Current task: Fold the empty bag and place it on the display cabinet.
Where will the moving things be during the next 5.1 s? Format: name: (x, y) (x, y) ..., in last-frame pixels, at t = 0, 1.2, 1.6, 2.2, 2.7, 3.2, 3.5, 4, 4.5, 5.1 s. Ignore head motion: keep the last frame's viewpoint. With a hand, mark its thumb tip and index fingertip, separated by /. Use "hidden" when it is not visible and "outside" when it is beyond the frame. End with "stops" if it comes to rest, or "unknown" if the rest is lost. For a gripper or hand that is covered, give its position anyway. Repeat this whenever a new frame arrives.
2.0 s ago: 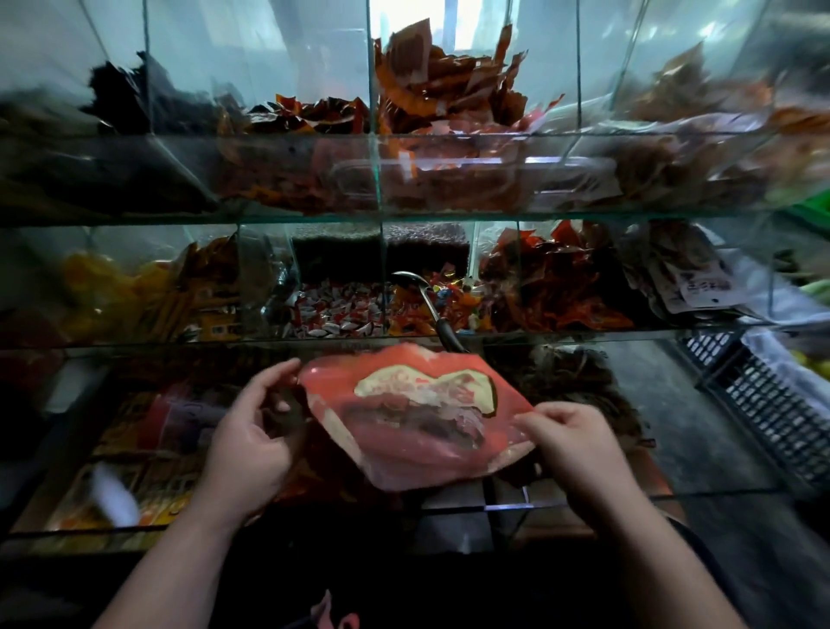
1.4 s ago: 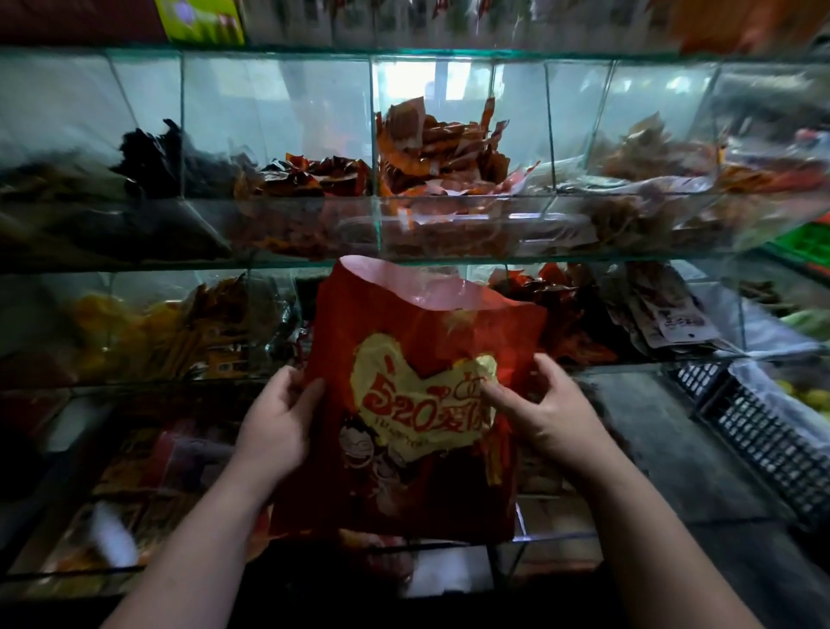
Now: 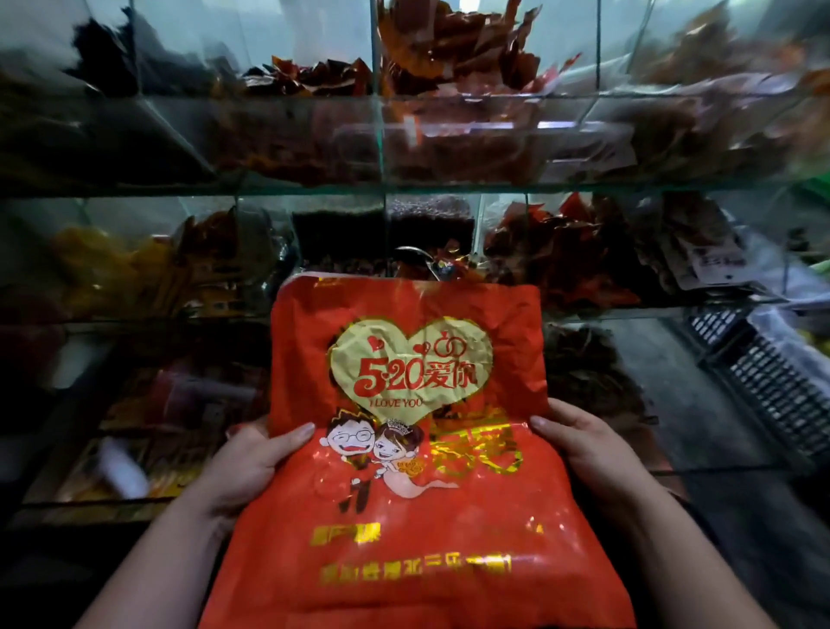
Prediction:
empty red bag with heart print: (412, 460) (381, 470) (412, 457) (431, 462) (436, 467) (463, 444) (474, 466) (457, 434) (604, 418) (566, 452)
left hand: (311, 433)/(324, 420) (357, 453)/(369, 426) (372, 447)/(374, 417) (332, 426)/(362, 422) (374, 420)/(340, 367) (413, 446)/(416, 420) (376, 429)/(403, 437) (410, 436)/(391, 395) (541, 414)/(525, 388) (525, 438)/(523, 421)
right hand: (528, 423)/(510, 407) (512, 354)/(520, 331) (444, 455)/(437, 445) (501, 432)/(479, 427) (459, 450)/(477, 393) (497, 449)/(491, 413) (522, 455)/(521, 445) (491, 441)/(508, 391) (641, 409)/(646, 370) (560, 437)/(592, 410)

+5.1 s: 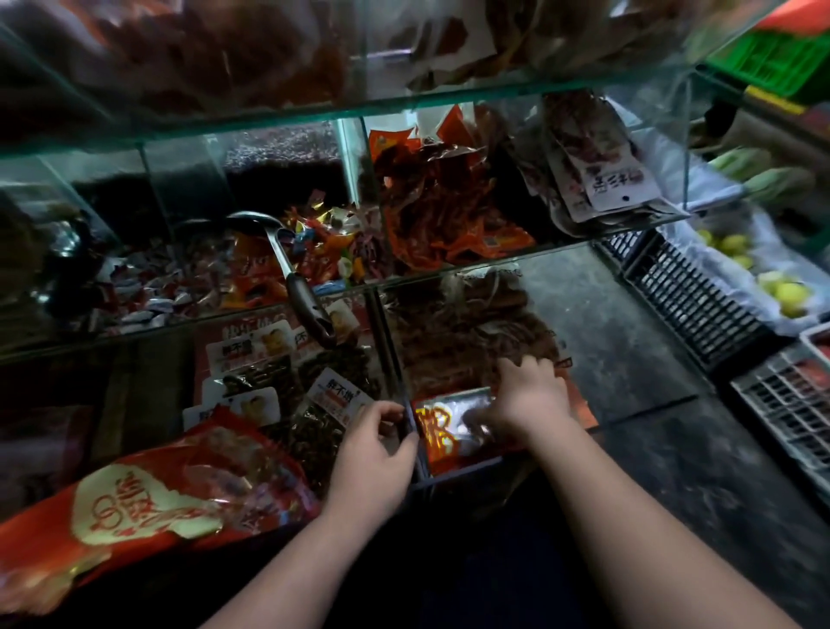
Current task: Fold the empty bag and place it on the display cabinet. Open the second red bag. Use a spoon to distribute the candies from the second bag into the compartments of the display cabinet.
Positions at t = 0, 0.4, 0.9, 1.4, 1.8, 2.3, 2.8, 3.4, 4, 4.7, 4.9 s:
empty red bag with heart print: (477, 423) (509, 416) stops
red bag of candies: (156, 506) (156, 506) (179, 481) (227, 461) (298, 464) (284, 429) (326, 461) (296, 454) (291, 468) (304, 461) (305, 461)
metal spoon with dark handle: (289, 275) (289, 275) (289, 275) (289, 275) (289, 275) (289, 275) (289, 275) (289, 275) (289, 275) (254, 231) (251, 223)
left hand: (417, 434)/(410, 418) (351, 429)/(345, 422) (9, 560)/outside (10, 523)/(20, 470) (174, 544)/(171, 504) (111, 425)/(95, 428) (254, 523)/(203, 489) (136, 487)/(126, 498) (124, 481)/(46, 478) (152, 488)/(140, 430) (161, 485)/(139, 420)
right hand: (462, 417)/(498, 374) (357, 435)/(388, 384) (60, 578)/(119, 505) (164, 462)/(186, 473) (238, 469)/(260, 381) (314, 428)/(302, 350) (341, 462)/(355, 467) (310, 478)/(353, 406) (300, 457)/(341, 370) (207, 246)/(230, 220) (196, 229)/(219, 210)

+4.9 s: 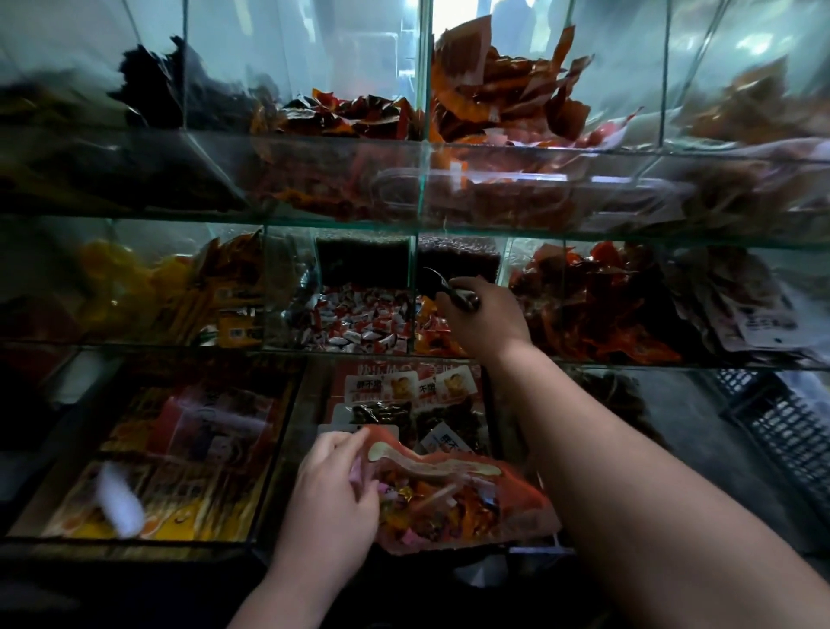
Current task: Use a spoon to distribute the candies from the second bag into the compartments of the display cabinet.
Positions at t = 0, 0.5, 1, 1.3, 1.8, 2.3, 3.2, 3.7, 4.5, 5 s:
red bag of candies: (447, 495) (448, 511) (444, 514) (427, 503) (414, 504) (419, 502) (465, 507) (495, 511) stops
metal spoon with dark handle: (451, 293) (458, 358) (467, 442) (474, 506) (491, 496) (507, 498) (570, 507) (614, 521) (603, 366) (548, 351)
left hand: (379, 471)/(374, 417) (374, 478)/(370, 420) (368, 485)/(363, 401) (367, 510)/(374, 417) (370, 492)/(347, 426) (364, 494)/(368, 452) (446, 479)/(418, 437) (473, 478)/(445, 431) (496, 311)/(489, 300) (455, 326)/(455, 317)

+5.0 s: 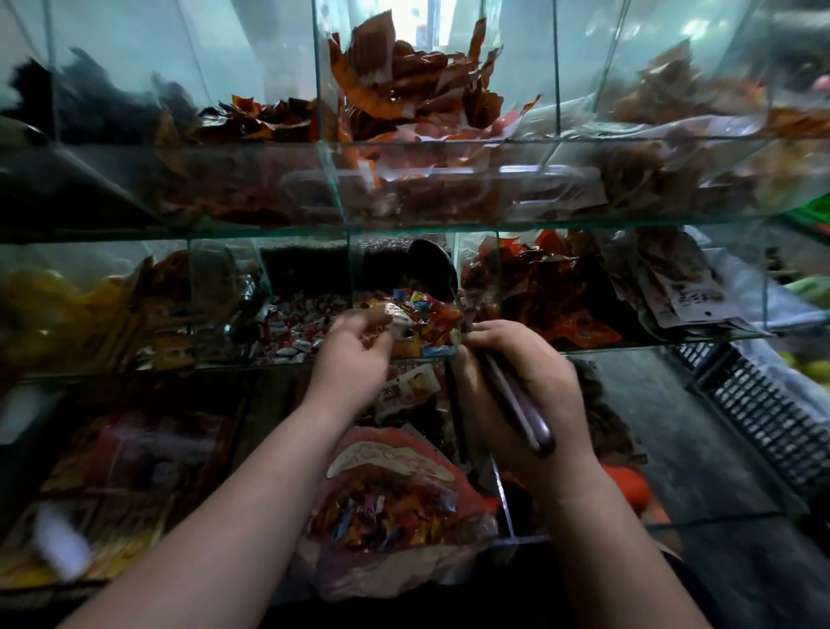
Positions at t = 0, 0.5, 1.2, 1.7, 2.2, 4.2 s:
red bag of candies: (396, 508) (401, 544) (366, 508) (386, 508) (414, 504) (391, 523)
metal spoon with dark handle: (477, 344) (526, 530) (446, 518) (479, 513) (508, 519) (497, 528)
left hand: (391, 327)/(392, 317) (331, 505)/(329, 502) (292, 483)/(302, 460) (324, 477)/(342, 462) (374, 481)/(354, 440) (300, 498)/(313, 469)
right hand: (467, 348)/(470, 338) (485, 508)/(489, 530) (428, 492)/(422, 511) (483, 479)/(478, 495) (516, 481)/(514, 504) (448, 527)/(442, 539)

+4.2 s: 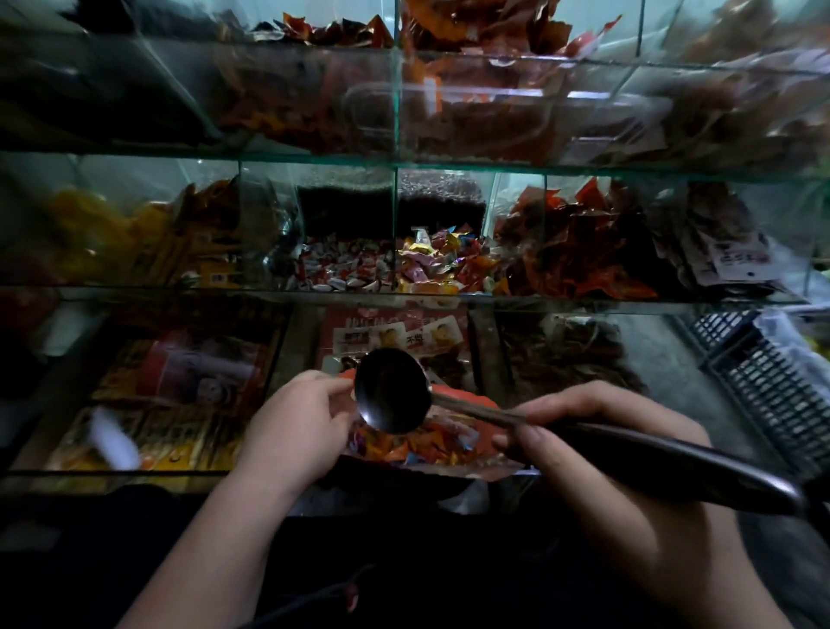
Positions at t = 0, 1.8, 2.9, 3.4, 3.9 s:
red bag of candies: (428, 438) (437, 434) (437, 434) (411, 413) (408, 422)
metal spoon with dark handle: (545, 431) (606, 349) hidden (428, 431) (464, 422)
left hand: (344, 410)/(355, 387) (446, 316)/(442, 289) (379, 391)/(372, 390) (353, 411)/(373, 367) (325, 402)/(341, 350)
right hand: (497, 428)/(492, 438) (596, 320)/(610, 343) unknown

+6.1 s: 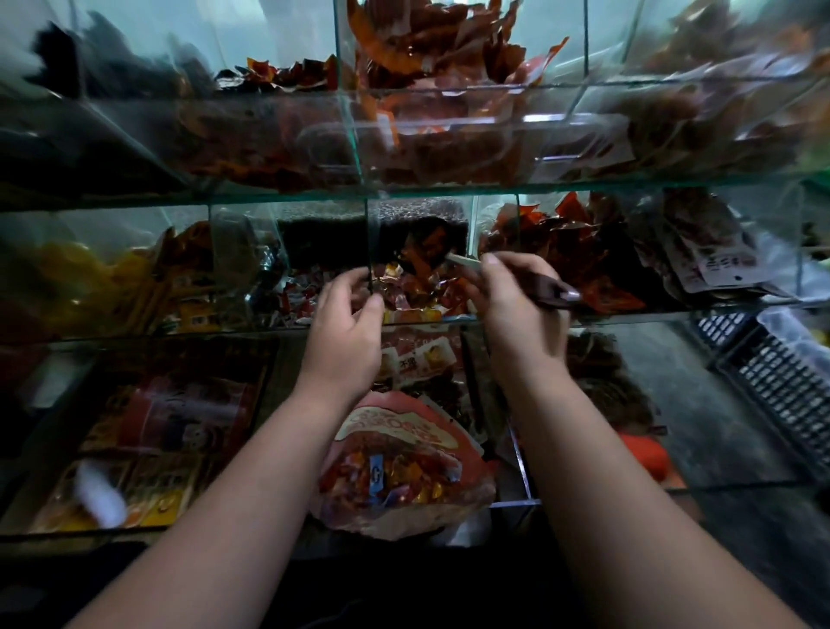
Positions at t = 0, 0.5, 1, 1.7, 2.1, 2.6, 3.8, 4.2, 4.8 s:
red bag of candies: (405, 467) (405, 467) (402, 472) (395, 461) (383, 465) (393, 463) (401, 464) (401, 464) (394, 465)
metal spoon with dark handle: (493, 272) (492, 325) (476, 459) (430, 470) (425, 469) (458, 465) (486, 260) (474, 291) (467, 509)
spoonful of wrapped candies: hidden hidden hidden hidden (340, 502) (345, 470) (425, 251) hidden hidden
left hand: (374, 288)/(368, 266) (360, 354)/(367, 321) (306, 455)/(325, 422) (311, 457)/(336, 415) (309, 455)/(327, 419) (303, 447)/(323, 413) (411, 298)/(386, 267) (388, 337)/(366, 294) (324, 446)/(305, 440)
right hand: (487, 256)/(487, 260) (484, 314)/(482, 314) (439, 453)/(437, 459) (413, 464)/(410, 471) (421, 450)/(418, 461) (474, 439)/(473, 445) (484, 257)/(480, 254) (466, 306)/(464, 295) (433, 516)/(430, 512)

